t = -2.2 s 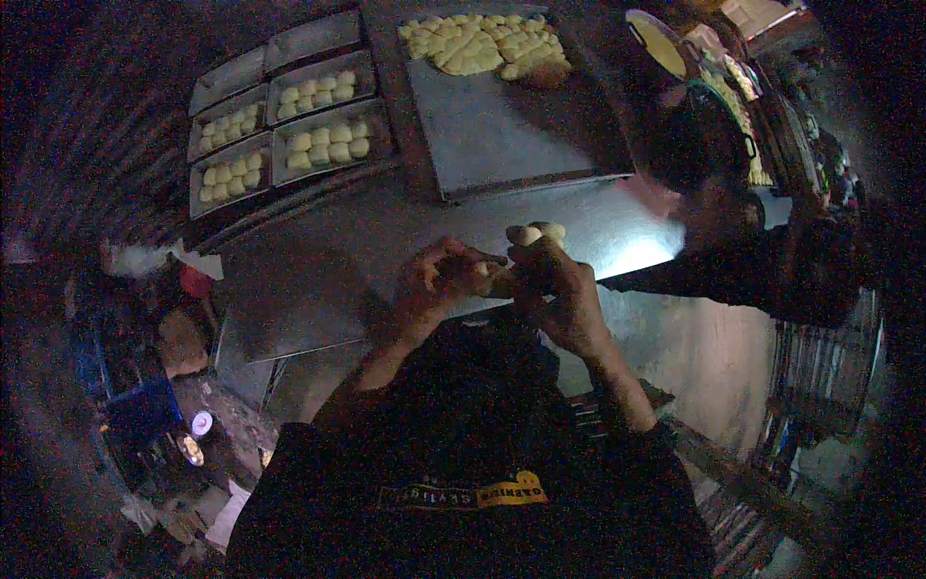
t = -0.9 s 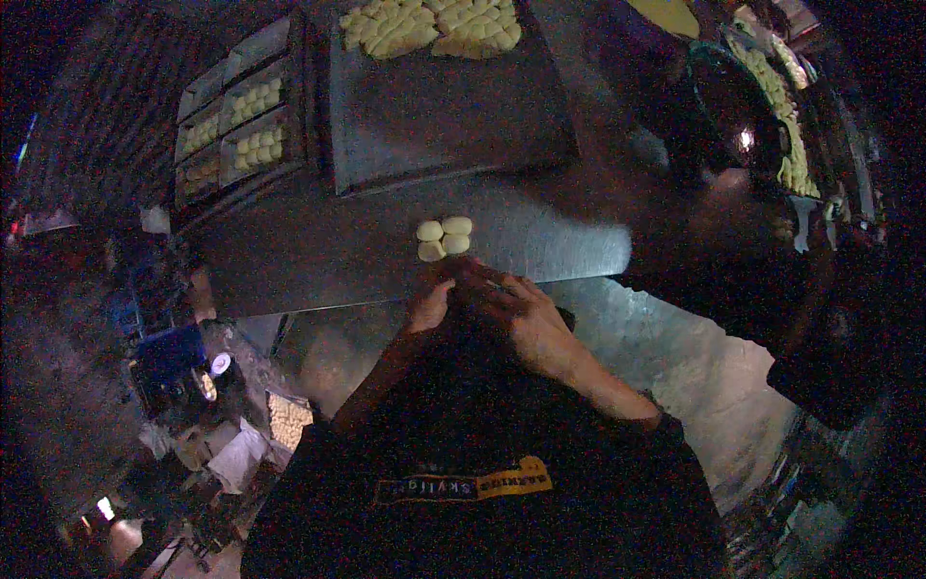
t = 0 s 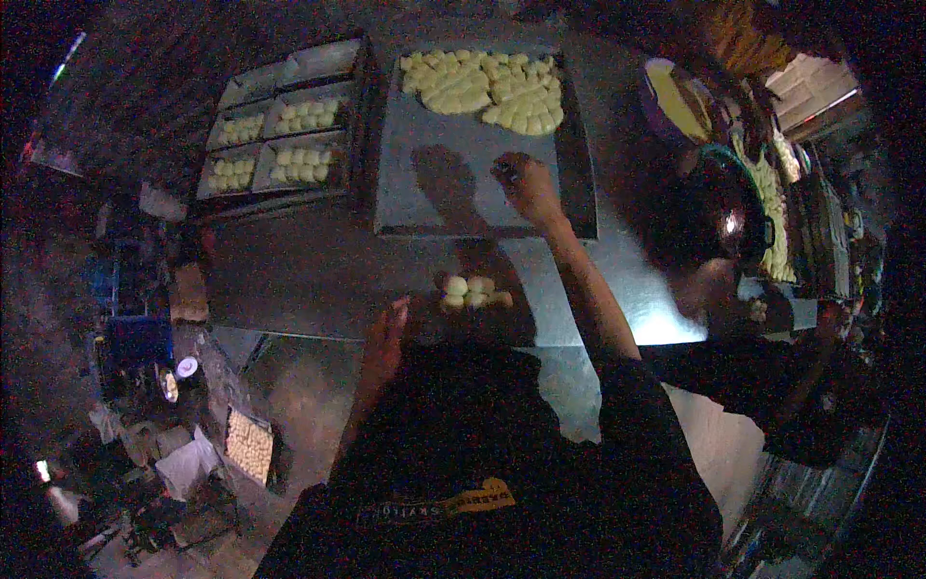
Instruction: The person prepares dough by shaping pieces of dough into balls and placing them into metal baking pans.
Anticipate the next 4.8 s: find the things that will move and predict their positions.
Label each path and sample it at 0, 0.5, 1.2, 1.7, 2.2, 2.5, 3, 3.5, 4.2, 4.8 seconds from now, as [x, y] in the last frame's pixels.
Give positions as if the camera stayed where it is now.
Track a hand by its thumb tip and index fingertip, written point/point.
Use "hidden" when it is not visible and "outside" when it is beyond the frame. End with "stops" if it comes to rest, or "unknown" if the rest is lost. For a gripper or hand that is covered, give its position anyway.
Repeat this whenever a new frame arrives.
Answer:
small dough piece: hidden [534, 115] [467, 272] [526, 370] [723, 212] [705, 205] [614, 213] [399, 255] [419, 308] [537, 329]
left hand: [405, 318]/[403, 295] [357, 312]/[364, 297] [463, 278]/[472, 257] [522, 381]/[538, 331] [549, 338]/[493, 232] [487, 312]/[432, 250] [498, 280]/[508, 261] [414, 279]/[412, 255] [436, 327]/[441, 304] [509, 329]/[516, 299]
right hand: [500, 180]/[503, 168] [517, 121]/[525, 113] [483, 291]/[497, 268] [491, 364]/[479, 356] [709, 203]/[706, 209] [698, 204]/[693, 209] [627, 202]/[609, 204] [436, 275]/[419, 246] [465, 321]/[468, 305] [526, 347]/[524, 329]

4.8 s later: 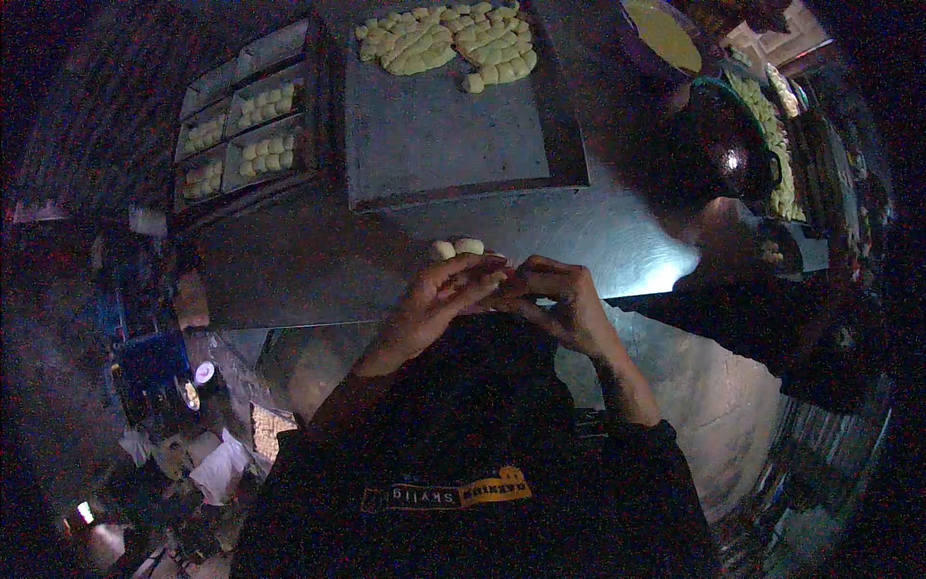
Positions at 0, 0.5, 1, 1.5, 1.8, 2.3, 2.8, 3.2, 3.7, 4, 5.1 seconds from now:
small dough piece: [503, 285] [478, 295] [485, 241] [495, 242] stops
small dough piece: [473, 83] [473, 83] [473, 83] [490, 81] [491, 111] [445, 237] [521, 341] [728, 143] [713, 137] [710, 129] [429, 259]
left hand: [487, 289]/[492, 255] [464, 280]/[468, 259] [388, 262]/[394, 243] [342, 290]/[354, 264] [336, 281]/[348, 267] [445, 256]/[449, 234] [530, 360]/[561, 302] [569, 268]/[557, 206] [596, 392]/[669, 385] [513, 245]/[538, 256] [436, 258]/[443, 236]
right hand: [511, 305]/[504, 286] [500, 325]/[485, 298] [487, 258]/[484, 234] [485, 90]/[484, 84] [467, 115]/[468, 104] [475, 258]/[490, 224] [522, 340]/[504, 326] [719, 135]/[713, 148] [716, 159]/[720, 168] [701, 153]/[702, 158] [471, 279]/[459, 251]

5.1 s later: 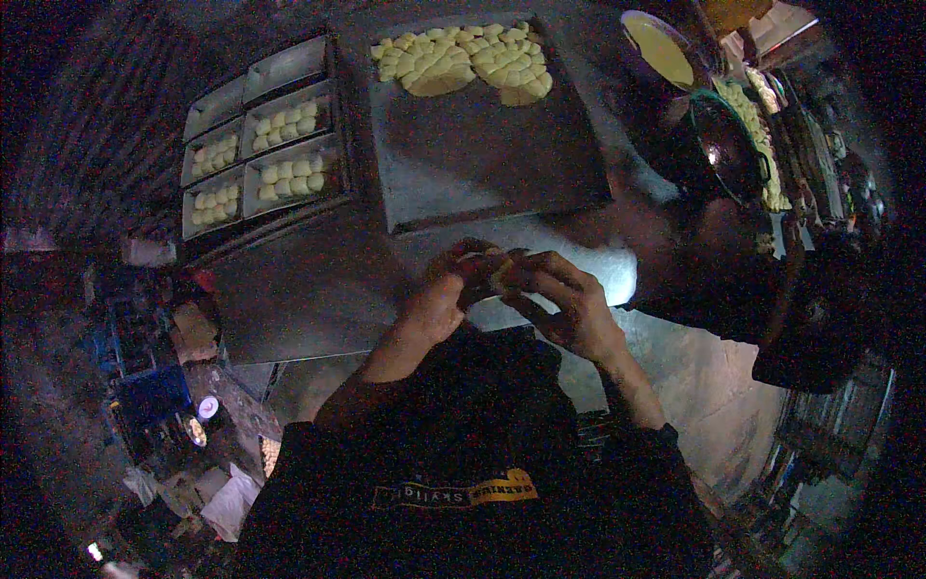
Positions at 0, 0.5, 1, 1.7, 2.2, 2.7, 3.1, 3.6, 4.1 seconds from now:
small dough piece: [501, 275] [562, 265] [581, 292] [555, 269] stops
small dough piece: hidden hidden hidden hidden hidden [528, 89] [498, 268] [576, 324] [615, 305]
left hand: [490, 275]/[493, 253] [540, 262]/[536, 254] [579, 318]/[567, 274] [496, 277]/[486, 259] [388, 312]/[393, 297] [329, 339]/[326, 323] [439, 301]/[440, 280] [577, 325]/[590, 304] [644, 324]/[627, 237]
right hand: [526, 292]/[519, 266] [569, 276]/[565, 247] [582, 302]/[580, 291] [553, 280]/[546, 255] [532, 169]/[534, 152] [505, 97]/[514, 86] [484, 265]/[493, 250] [582, 324]/[584, 308] [631, 298]/[612, 293]

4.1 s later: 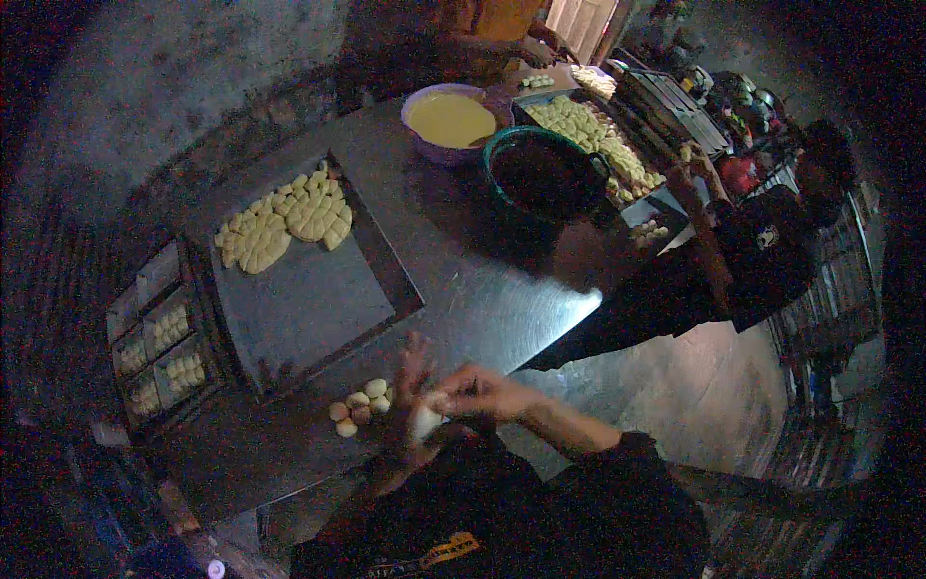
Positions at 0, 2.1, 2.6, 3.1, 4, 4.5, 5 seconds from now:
cluster of dough balls: [362, 407] [362, 407] [362, 407] [362, 407] [358, 409] [375, 394] [221, 412]
small dough piece: [425, 420] [330, 453] [372, 432] [411, 433] [400, 377] hidden hidden
left hand: [464, 425]/[404, 358] [316, 447]/[318, 434] [362, 425]/[363, 415] [432, 445]/[414, 424] [346, 411]/[322, 387] [376, 414]/[358, 385] [236, 422]/[205, 400]
right hand: [442, 406]/[430, 405] [350, 466]/[338, 455] [399, 429]/[376, 413] [423, 438]/[415, 432] [408, 389]/[390, 380] [408, 387]/[386, 375] [243, 381]/[246, 389]

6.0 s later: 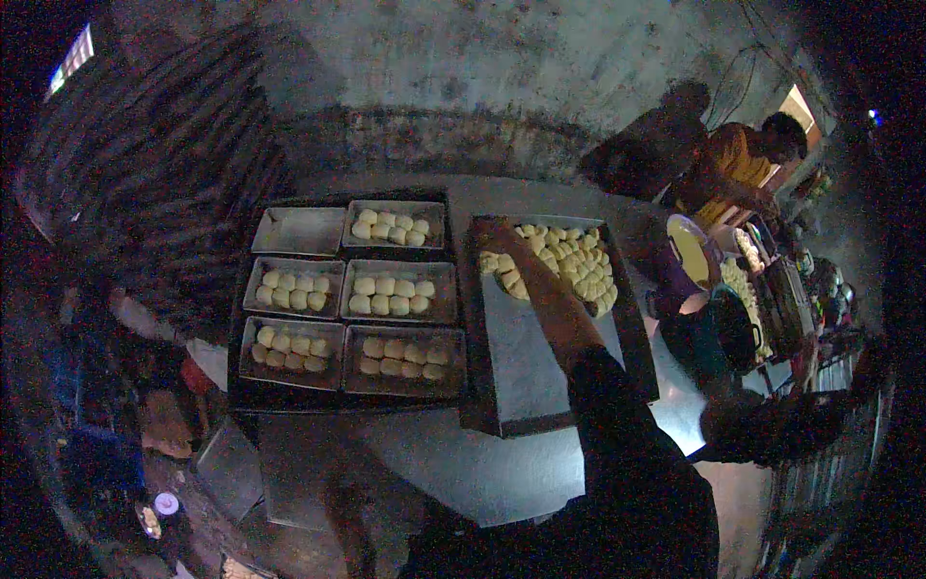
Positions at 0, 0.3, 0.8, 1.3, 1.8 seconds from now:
small dough piece: [485, 232] [503, 235] [551, 460] [649, 447] [663, 480]
left hand: [355, 483]/[337, 466] [371, 487]/[360, 470] [537, 460]/[531, 445] [639, 455]/[636, 439] [678, 494]/[682, 475]
right hand: [472, 241]/[472, 223] [481, 248]/[491, 235] [578, 470]/[584, 449] [651, 460]/[668, 443] [648, 485]/[650, 475]

